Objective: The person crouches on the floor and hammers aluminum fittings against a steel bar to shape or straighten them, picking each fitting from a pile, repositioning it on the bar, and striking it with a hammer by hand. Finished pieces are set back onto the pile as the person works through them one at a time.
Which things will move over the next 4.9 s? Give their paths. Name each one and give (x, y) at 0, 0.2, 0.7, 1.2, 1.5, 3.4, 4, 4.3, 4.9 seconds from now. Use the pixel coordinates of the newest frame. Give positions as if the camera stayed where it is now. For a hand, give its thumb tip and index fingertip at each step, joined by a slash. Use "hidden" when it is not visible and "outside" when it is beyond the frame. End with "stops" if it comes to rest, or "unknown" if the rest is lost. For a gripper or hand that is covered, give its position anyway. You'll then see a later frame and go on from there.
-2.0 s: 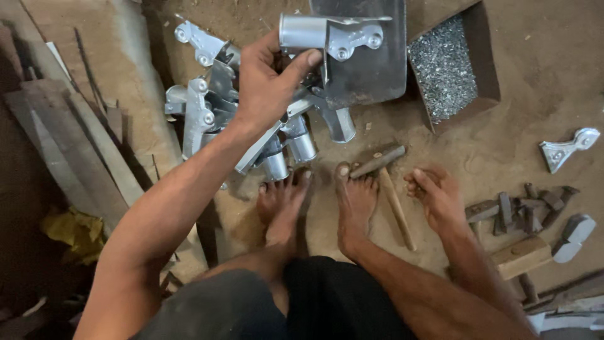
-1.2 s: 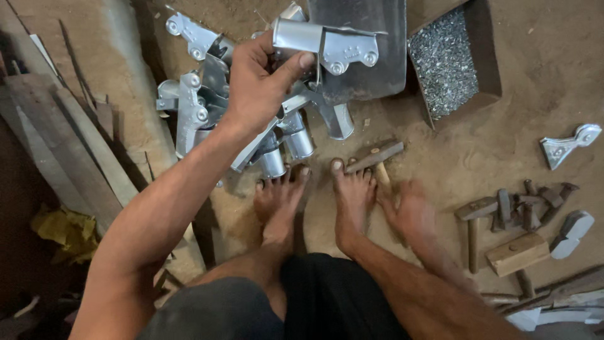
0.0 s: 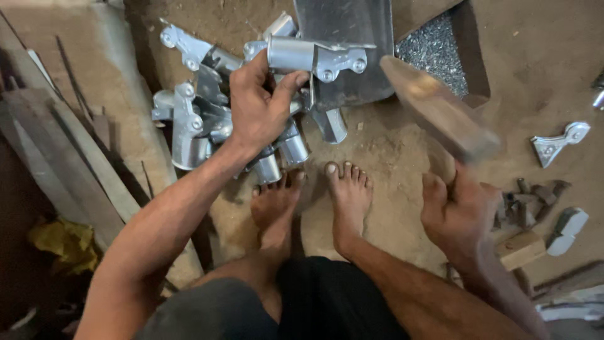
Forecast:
wooden-handled cross-peen hammer: (442, 137) (403, 100) (437, 136) (456, 147) (400, 103) (416, 163) (417, 147) (433, 163) (476, 169)
aluminum tube fitting with riveted bracket: (316, 57) (317, 57) (316, 55) (315, 52) (314, 51) hidden (313, 37) (315, 35) (313, 31)
right hand: (420, 163)/(428, 152) (413, 158)/(425, 166) (421, 163)/(426, 151) (411, 164)/(423, 162) (405, 154)/(410, 146) (410, 194)/(424, 200) (408, 157)/(411, 156) (411, 166)/(416, 164) (409, 168)/(421, 167)

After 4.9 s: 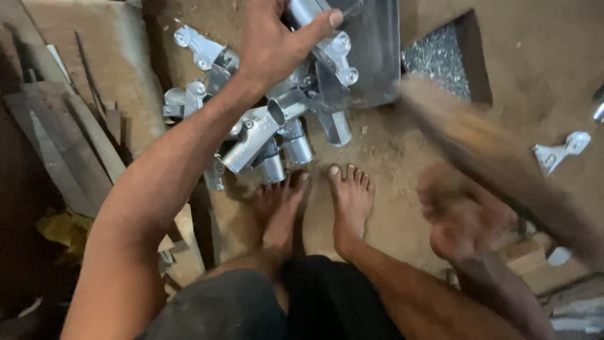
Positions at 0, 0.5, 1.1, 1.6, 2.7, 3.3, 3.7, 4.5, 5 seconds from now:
wooden-handled cross-peen hammer: (477, 175) (377, 187) (375, 182) (378, 179) (420, 143) (508, 192) (403, 169) (378, 188) (378, 188)
aluminum tube fitting with riveted bracket: (323, 37) (324, 39) (311, 61) (326, 64) (331, 62) (329, 49) (323, 42) outside hidden
aluminum tube fitting with riveted bracket: hidden hidden hidden hidden hidden hidden hidden (291, 35) outside
left hand: (335, 16)/(322, 15) (335, 18)/(321, 20) (318, 34)/(311, 35) (341, 37)/(326, 40) (343, 37)/(328, 32) (344, 19)/(333, 3) (331, 13)/(313, 21) (284, 30)/(295, 12) outside
right hand: (411, 172)/(423, 171) (405, 186)/(404, 184) (352, 86)/(355, 67) (385, 202)/(394, 194) (411, 163)/(418, 162) (425, 189)/(421, 179) (407, 192)/(412, 193) (395, 169)/(393, 160) (350, 74)/(352, 57)

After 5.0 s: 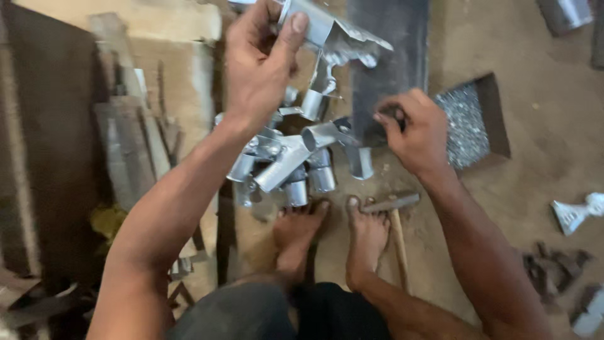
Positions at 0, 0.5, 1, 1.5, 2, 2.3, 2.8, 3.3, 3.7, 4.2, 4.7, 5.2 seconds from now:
wooden-handled cross-peen hammer: (396, 227) (397, 228) (435, 181) (448, 181) (427, 159) (417, 152) (544, 281) (398, 223) (398, 223) (398, 223) (419, 216) (447, 155)
aluminum tube fitting with riveted bracket: (328, 33) (369, 84) (374, 99) (373, 99) (372, 100) (372, 101) (372, 98) (362, 91) (359, 92) (358, 93) stops
left hand: (305, 23)/(298, 32) (352, 87)/(350, 97) (352, 109)/(356, 104) (352, 110)/(353, 107) (351, 112)/(353, 106) (351, 112)/(352, 106) (354, 107)/(355, 100) (345, 92)/(345, 95) (345, 100)/(343, 96) (343, 97)/(343, 98) (344, 107)/(344, 100) (344, 105)/(343, 98)
right hand: (381, 120)/(385, 105) (396, 243)/(407, 239) (436, 222)/(440, 218) (434, 195)/(445, 187) (427, 199)/(440, 206) (420, 192)/(435, 196) (449, 226)/(446, 216) (427, 231)/(424, 228) (424, 182)/(429, 176) (416, 187)/(426, 180) (426, 251)/(437, 253) (445, 199)/(450, 206)

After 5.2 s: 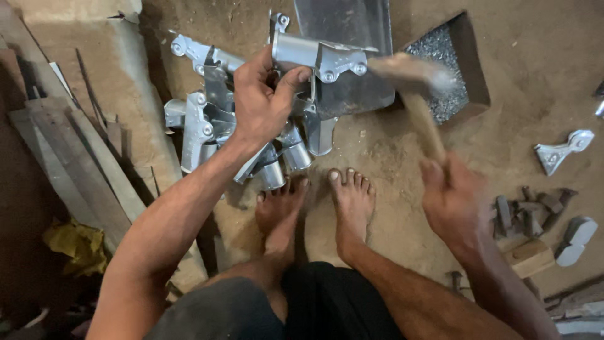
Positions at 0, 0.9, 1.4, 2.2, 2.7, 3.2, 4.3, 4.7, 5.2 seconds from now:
wooden-handled cross-peen hammer: (420, 111) (451, 149) (408, 161) (378, 182) (381, 180) (416, 133) (449, 151) (395, 152) (375, 184)
aluminum tube fitting with riveted bracket: (320, 57) (320, 56) (319, 54) (303, 24) (313, 42) (316, 42) (315, 39) (315, 42) (312, 64)
left hand: (303, 69)/(301, 61) (303, 68)/(303, 59) (305, 58)/(302, 52) (301, 3)/(295, 1) (315, 26)/(303, 32) (321, 29)/(306, 31) (322, 27)/(307, 23) (321, 29)/(308, 19) (323, 50)/(308, 49)
right hand: (423, 159)/(430, 165) (437, 185)/(439, 176) (406, 188)/(412, 186) (367, 99)/(358, 73) (389, 211)/(399, 195) (412, 170)/(420, 164) (417, 188)/(423, 182) (394, 178)/(403, 179) (411, 172)/(411, 169)

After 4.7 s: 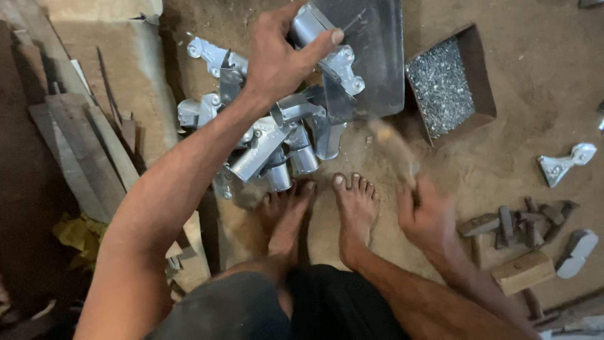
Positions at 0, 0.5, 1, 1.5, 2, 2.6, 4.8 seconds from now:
wooden-handled cross-peen hammer: (401, 159) (380, 190) (380, 190) (393, 191) (407, 118) (448, 172) (377, 187)
aluminum tube fitting with riveted bracket: (328, 50) (325, 71) (320, 72) (338, 73) (340, 72) (340, 72) hidden
left hand: (335, 37)/(322, 27) (337, 57)/(321, 57) (331, 60)/(316, 61) (351, 59)/(330, 56) (353, 53)/(332, 53) (355, 52)/(333, 48) (251, 19)/(262, 13)
right hand: (399, 185)/(408, 186) (416, 179)/(416, 176) (388, 111)/(388, 106) (406, 226)/(413, 217) (419, 172)/(426, 172) (420, 190)/(420, 185) (407, 184)/(405, 180)

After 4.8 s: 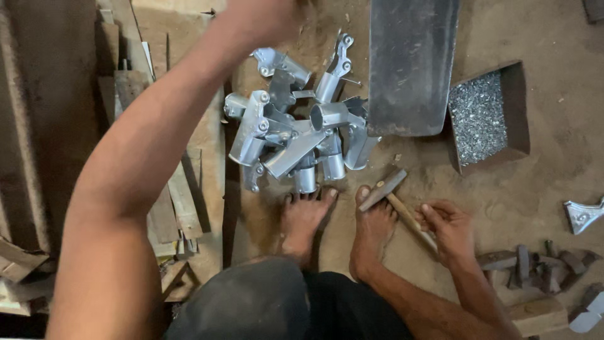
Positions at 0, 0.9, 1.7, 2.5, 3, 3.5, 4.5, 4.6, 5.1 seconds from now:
wooden-handled cross-peen hammer: (397, 206) (397, 206) (448, 192) (437, 133) (466, 173) (472, 197) (408, 210) stops
aluminum tube fitting with riveted bracket: (280, 64) (377, 12) (387, 76) (392, 84) (392, 84) (389, 74) (375, 73) (372, 74) (376, 86)
left hand: (307, 30)/(318, 25) (337, 21)/(334, 1) (362, 87)/(367, 83) (363, 96)/(364, 87) (363, 97)/(364, 88) (360, 87)/(365, 75) (361, 83)/(361, 80) (356, 83)/(357, 80) (360, 92)/(360, 89)
right hand: (426, 208)/(424, 203) (400, 110)/(408, 94) (436, 231)/(444, 227) (443, 192)/(447, 201) (448, 199)/(448, 199) (435, 206)/(447, 204) (436, 190)/(436, 188) (436, 159)/(438, 156) (408, 214)/(422, 205)

